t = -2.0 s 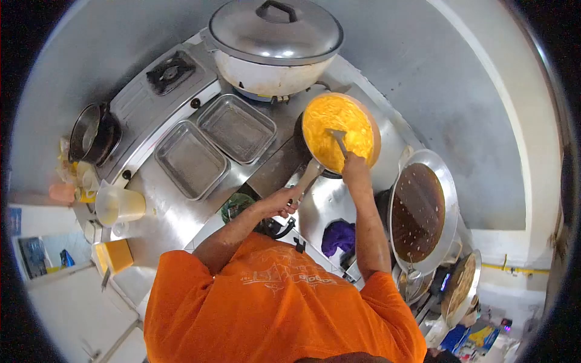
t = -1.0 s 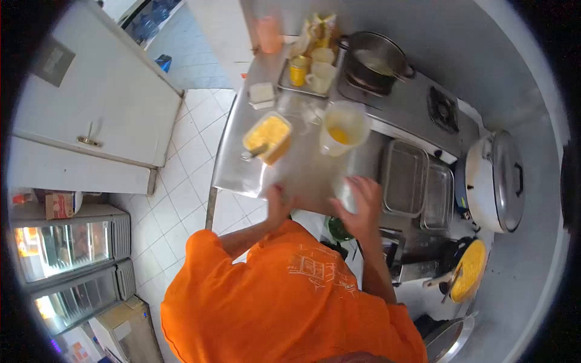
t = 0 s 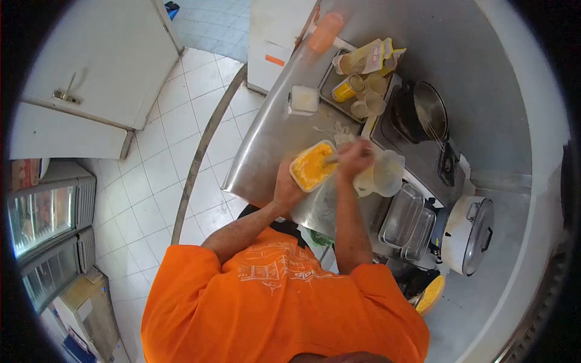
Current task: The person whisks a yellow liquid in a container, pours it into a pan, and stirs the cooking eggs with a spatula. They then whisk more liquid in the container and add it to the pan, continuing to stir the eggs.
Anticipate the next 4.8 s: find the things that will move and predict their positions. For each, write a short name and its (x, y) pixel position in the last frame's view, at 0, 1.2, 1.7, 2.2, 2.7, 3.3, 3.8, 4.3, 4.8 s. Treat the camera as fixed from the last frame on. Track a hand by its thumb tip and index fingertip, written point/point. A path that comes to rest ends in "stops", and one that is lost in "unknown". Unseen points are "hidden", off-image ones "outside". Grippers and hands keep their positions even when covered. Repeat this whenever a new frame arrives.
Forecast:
left hand: (316, 180)/(306, 160) (320, 181)/(315, 165) (319, 182)/(313, 168) (323, 181)/(317, 171) (320, 186)/(315, 168) (318, 184)/(314, 168) (320, 183)/(315, 171) (321, 179)/(318, 167) (318, 183)/(312, 168)
right hand: (355, 137)/(350, 146) (374, 139)/(372, 149) (375, 152)/(368, 159) (354, 145)/(349, 155) (370, 140)/(364, 150) (359, 142)/(353, 149) (363, 140)/(358, 149) (381, 144)/(376, 159) (370, 149)/(362, 159)

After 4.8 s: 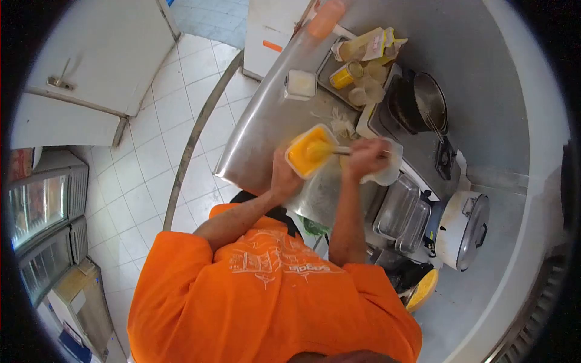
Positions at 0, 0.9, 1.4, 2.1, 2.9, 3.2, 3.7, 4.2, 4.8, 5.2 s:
gray spatula: hidden hidden hidden (409, 299) (409, 299) (409, 299) (409, 299) (409, 299) (409, 299) (422, 297)
metal whisk: (337, 150) (337, 144) (327, 148) (335, 141) (330, 121) (340, 151) (359, 165) (349, 153) stops
left hand: (313, 168)/(308, 152) (311, 164)/(307, 149) (314, 168)/(308, 157) (320, 179)/(306, 151) (318, 174)/(304, 147) (312, 177)/(301, 152) (250, 188)/(235, 167) (268, 230)/(268, 218) (335, 263)/(330, 260) (402, 293)/(393, 293)
right hand: (369, 134)/(360, 144) (369, 125)/(362, 131) (361, 128)/(355, 137) (363, 123)/(356, 125) (347, 111)/(342, 111) (373, 120)/(367, 132) (400, 137)/(391, 151) (391, 204)/(409, 194) (409, 331)/(409, 334) (422, 309)/(424, 308)

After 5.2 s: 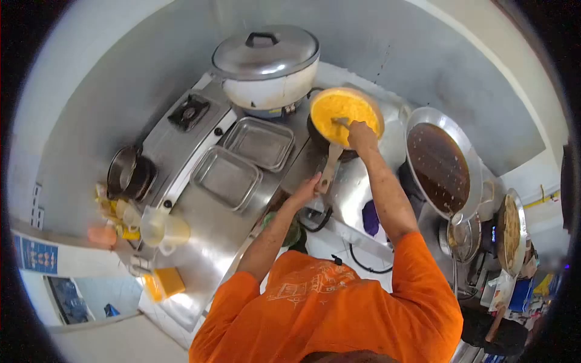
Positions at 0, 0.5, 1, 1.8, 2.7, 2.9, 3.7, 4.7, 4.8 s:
gray spatula: (346, 124) (363, 114) (368, 133) (346, 113) (363, 106) (353, 101) (365, 142) (373, 136) (370, 133)
left hand: (319, 174)/(324, 183) (329, 159)/(331, 170) (330, 159)/(331, 170) (331, 161)/(331, 171) (328, 162)/(330, 170) (328, 160)/(331, 170) (318, 173)/(324, 182) (326, 162)/(330, 172) (326, 162)/(330, 173)
right hand: (351, 134)/(353, 127) (372, 113)/(374, 113) (395, 128)/(392, 124) (354, 116)/(355, 117) (371, 109)/(371, 107) (362, 99)/(362, 98) (381, 142)/(381, 140) (389, 130)/(390, 127) (384, 130)/(385, 127)

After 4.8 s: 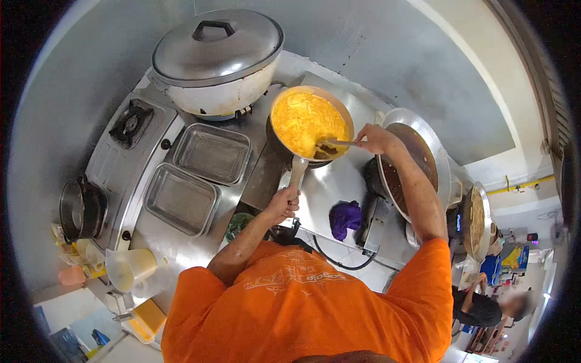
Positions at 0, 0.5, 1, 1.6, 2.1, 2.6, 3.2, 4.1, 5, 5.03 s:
gray spatula: (340, 142) (331, 109) (347, 125) (355, 144) (317, 125) (347, 145) (313, 130) (312, 139) (342, 114) (341, 112)
right hand: (359, 146)/(360, 140) (352, 108)/(352, 100) (365, 123)/(365, 121) (376, 140)/(376, 136) (331, 130)/(331, 129) (372, 146)/(372, 142) (324, 140)/(324, 136) (335, 141)/(331, 140) (355, 127)/(353, 126) (351, 124)/(349, 123)

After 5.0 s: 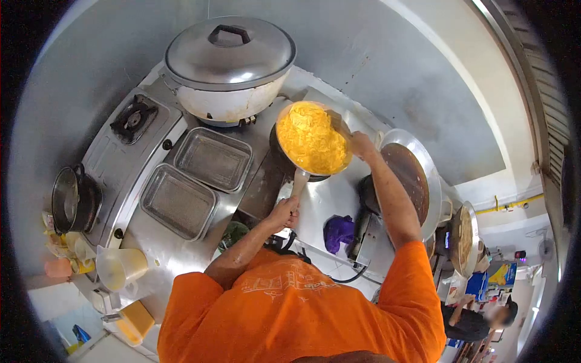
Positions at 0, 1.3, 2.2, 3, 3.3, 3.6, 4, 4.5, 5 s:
gray spatula: (344, 130) (328, 127) (355, 157) (327, 110) (316, 134) (343, 149) (312, 148) (328, 127) (343, 121)
right hand: (353, 142)/(351, 140) (346, 131)/(343, 131) (380, 166)/(375, 163) (350, 108)/(344, 107) (342, 131)/(332, 129) (370, 146)/(364, 145) (335, 152)/(332, 146) (344, 135)/(348, 136) (350, 134)/(351, 132)

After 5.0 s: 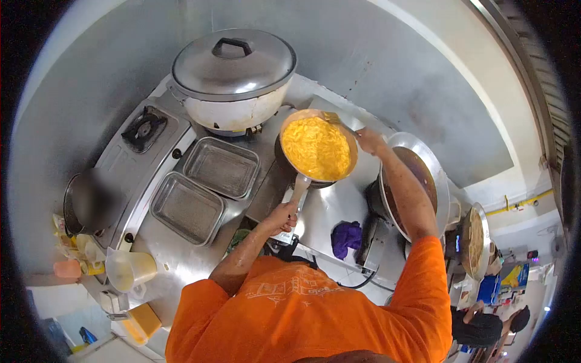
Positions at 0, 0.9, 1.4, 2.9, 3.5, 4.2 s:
gray spatula: (344, 126) (335, 167) (361, 150) (348, 171) (343, 175) (359, 159)
right hand: (352, 138)/(353, 136) (352, 169)/(353, 168) (383, 146)/(382, 142) (373, 184)/(370, 179) (372, 175)/(368, 174) (382, 156)/(379, 155)

